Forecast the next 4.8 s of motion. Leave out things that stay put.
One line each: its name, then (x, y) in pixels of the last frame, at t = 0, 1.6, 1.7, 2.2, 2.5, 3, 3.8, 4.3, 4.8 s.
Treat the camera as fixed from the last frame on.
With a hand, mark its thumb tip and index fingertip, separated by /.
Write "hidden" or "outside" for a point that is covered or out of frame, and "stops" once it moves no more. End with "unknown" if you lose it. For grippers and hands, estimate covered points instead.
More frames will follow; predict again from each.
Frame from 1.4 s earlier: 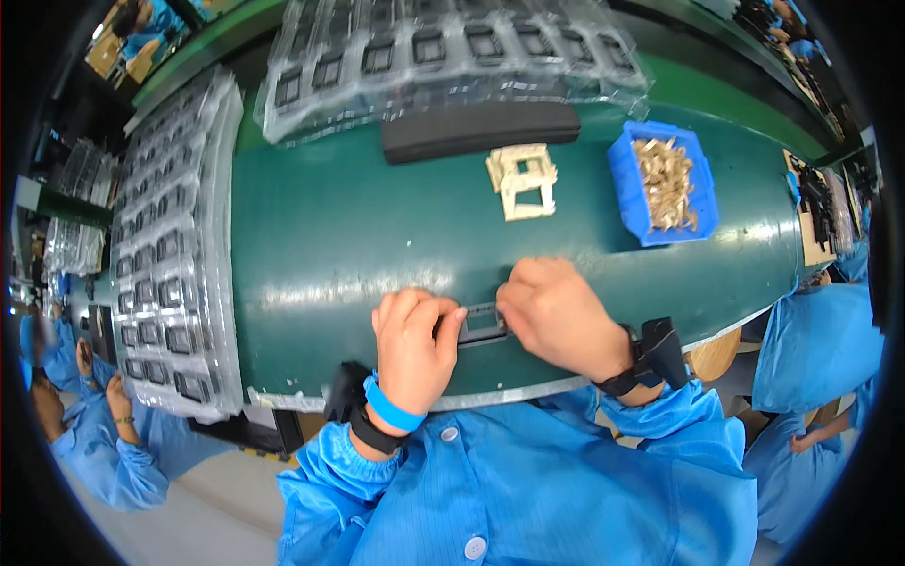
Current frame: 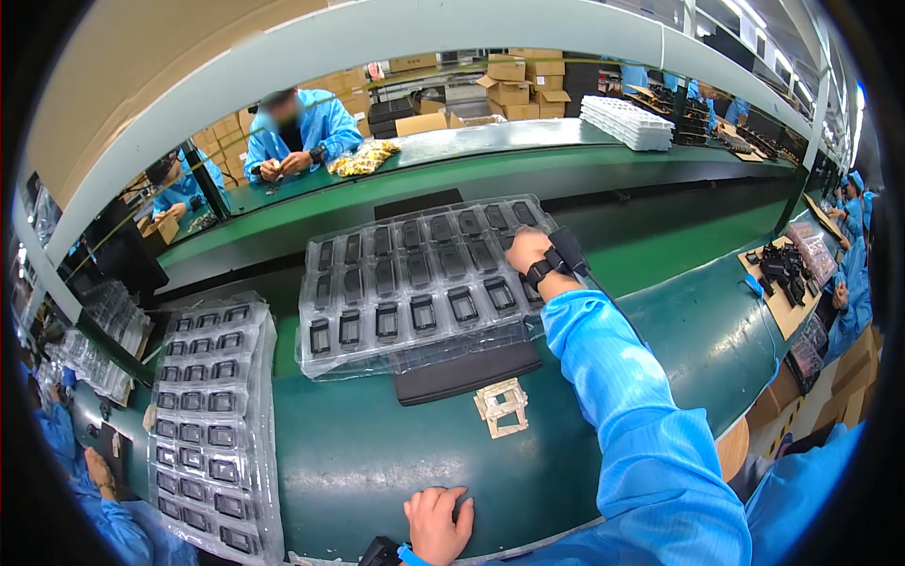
black frame sticker with beige backing: (506, 415) (506, 425) (505, 426) (491, 452) (497, 445) (496, 451) (510, 456) (551, 438) (558, 438)
left hand: (468, 504)/(462, 491) (477, 497)/(474, 494) (476, 496)/(473, 493) (478, 463)/(478, 464) (482, 464)/(483, 459) (477, 467)/(491, 475) (475, 468)/(489, 472) (515, 467)/(517, 463) (541, 460)/(544, 461)
right hand: (508, 249)/(517, 243) (508, 434)/(507, 430) (510, 436)/(509, 432) (504, 459)/(501, 453) (496, 461)/(499, 453) (494, 475)/(498, 466) (609, 380)/(608, 373) (556, 442)/(558, 434) (559, 469)/(558, 454)

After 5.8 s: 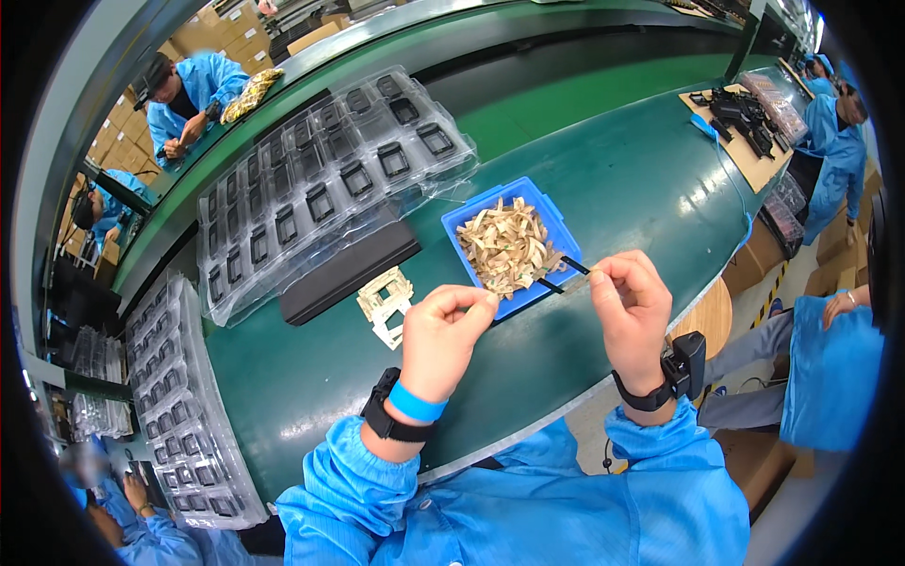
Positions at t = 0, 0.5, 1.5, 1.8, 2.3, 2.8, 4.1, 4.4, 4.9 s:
black frame sticker with beige backing: (564, 275) (511, 329) (419, 410) (416, 417) (419, 416) (417, 416) stops
left hand: (488, 299)/(490, 302) (472, 292)/(483, 314) (420, 454)/(376, 418) (421, 446)/(385, 424) (419, 446)/(405, 436) (418, 445)/(406, 435) (420, 441)/(373, 416) (417, 439)/(389, 422) (395, 395)/(391, 383)
right hand: (593, 277)/(592, 272) (536, 316)/(538, 307) (429, 397)/(438, 398) (426, 410)/(434, 408) (430, 408)/(437, 407) (427, 408)/(435, 406) (425, 394)/(421, 389) (429, 390)/(427, 378) (420, 392)/(419, 379)

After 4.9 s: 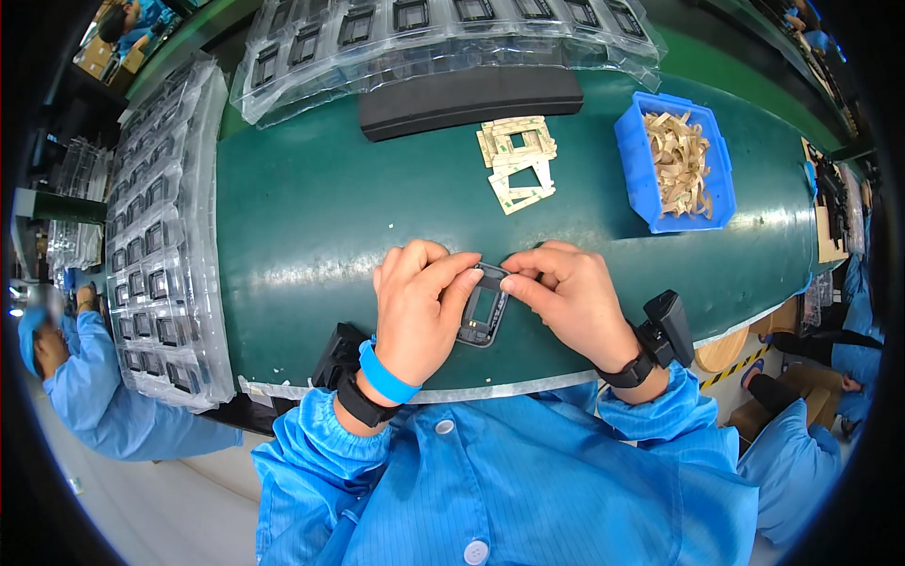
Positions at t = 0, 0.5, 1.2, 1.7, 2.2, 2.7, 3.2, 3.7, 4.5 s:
black plastic housing: (484, 306) (484, 308) (477, 308) (476, 308) (470, 307) (463, 307) (475, 309) (483, 309) (479, 289)
left hand: (470, 276)/(469, 258) (478, 277)/(476, 262) (461, 341)/(476, 324) (464, 342)/(478, 328) (473, 342)/(480, 323) (466, 340)/(479, 324) (454, 340)/(469, 329) (472, 334)/(455, 287) (449, 287)/(439, 280)
right hand: (506, 282)/(507, 265) (503, 277)/(512, 277) (525, 300)/(529, 295) (523, 325)/(491, 302) (472, 307)/(462, 300) (475, 296)/(470, 288) (690, 176)/(692, 173) (598, 251)/(598, 236) (507, 293)/(516, 293)

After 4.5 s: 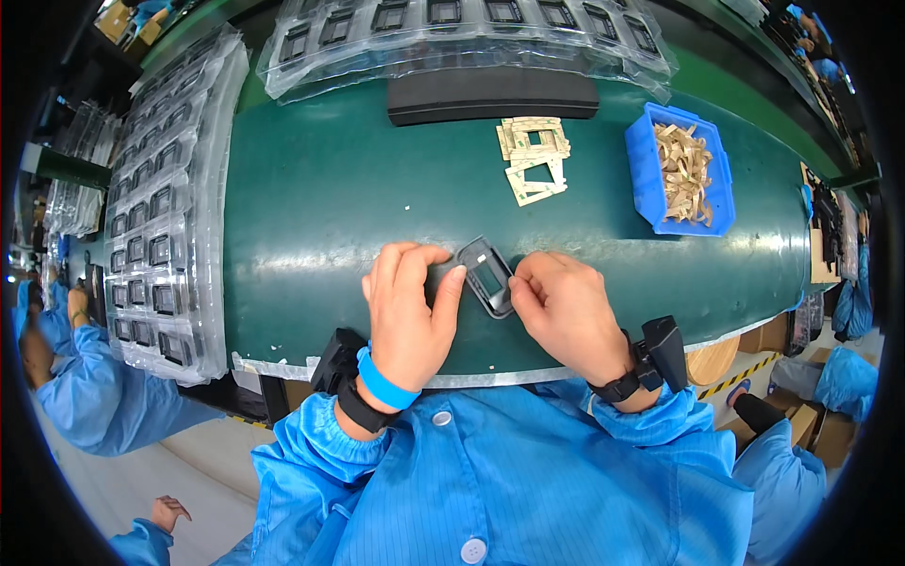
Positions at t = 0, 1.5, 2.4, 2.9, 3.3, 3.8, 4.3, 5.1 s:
black plastic housing: (488, 277) (504, 297) (500, 305) (513, 291) (489, 282) (507, 278) (490, 284) (498, 279)
black frame sticker with beige backing: (488, 277) (504, 297) (510, 293) (513, 291) (489, 282) (507, 278) (490, 284) (498, 279)
beige backing paper strip: hidden hidden (501, 284) (643, 222) hidden hidden hidden hidden
left hand: (459, 273)/(450, 265) (497, 326)/(487, 296) (504, 333)/(493, 302) (498, 323)/(473, 253) (465, 317)/(452, 237) (490, 269)/(486, 264) (473, 267)/(470, 267) (471, 265)/(467, 265)
right hand: (515, 284)/(523, 285) (499, 281)/(513, 272) (523, 280)/(528, 272) (664, 218)/(670, 217) (702, 184)/(702, 171) (531, 267)/(525, 251) (507, 273)/(507, 262) (530, 260)/(536, 258)

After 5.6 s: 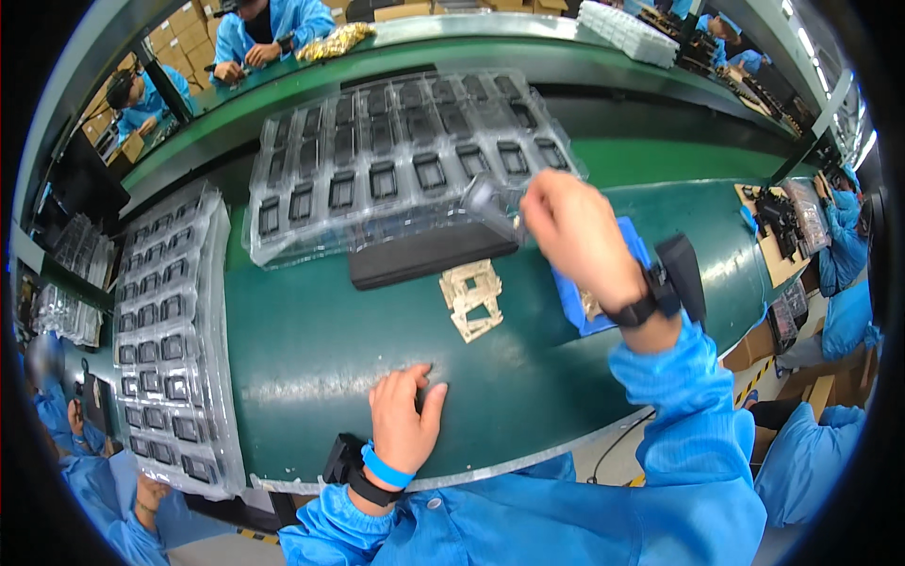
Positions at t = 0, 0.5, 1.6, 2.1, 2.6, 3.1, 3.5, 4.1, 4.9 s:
black plastic housing: (492, 207) (506, 116) stops
black plastic housing: (455, 120) (455, 120) (419, 365) (466, 403) stops
black frame sticker with beige backing: (477, 317) (477, 317) (477, 317) (481, 317) (480, 322) (461, 329) (468, 341) (477, 354) (467, 355)
left hand: (437, 389)/(426, 370) (451, 391)/(444, 374) (420, 381)/(424, 365) (445, 397)/(447, 389) (450, 397)/(449, 388) (438, 360)/(437, 345) (444, 341)/(441, 332) (463, 378)/(461, 380) (442, 377)/(450, 386)
right hand: (530, 205)/(539, 208) (516, 115)/(524, 116) (425, 396)/(448, 388) (475, 341)/(486, 333) (466, 341)/(478, 335) (466, 354)/(475, 343) (478, 362)/(481, 351) (480, 383)/(480, 373) (616, 266)/(618, 263)

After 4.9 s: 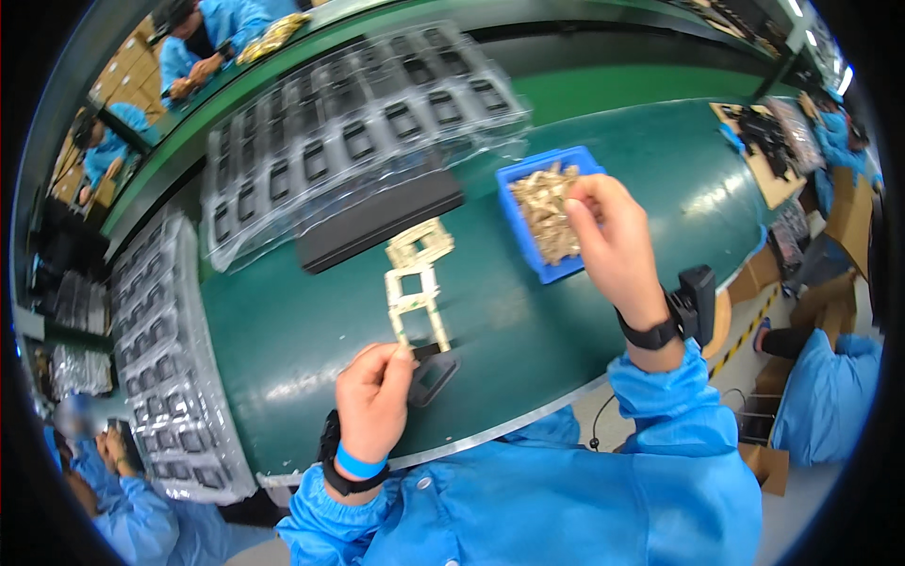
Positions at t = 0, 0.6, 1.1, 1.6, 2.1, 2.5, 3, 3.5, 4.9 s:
black frame sticker with beige backing: (417, 325) (481, 327) (490, 290) (537, 305) (634, 246) (574, 285) (486, 335) (445, 354) (422, 379)
left hand: (401, 352)/(413, 360) (453, 347)/(453, 347) (481, 325)/(485, 323) (509, 312)/(516, 314) (534, 243)/(528, 243) (529, 236)/(527, 243) (456, 332)/(457, 336) (438, 404)/(403, 368) (439, 408)/(428, 393)
right hand: (571, 203)/(573, 199) (496, 297)/(490, 307) (504, 334)/(501, 317) (534, 311)/(535, 302) (643, 254)/(640, 250) (622, 265)/(626, 253) (520, 312)/(521, 304) (474, 332)/(480, 331) (462, 364)/(468, 362)

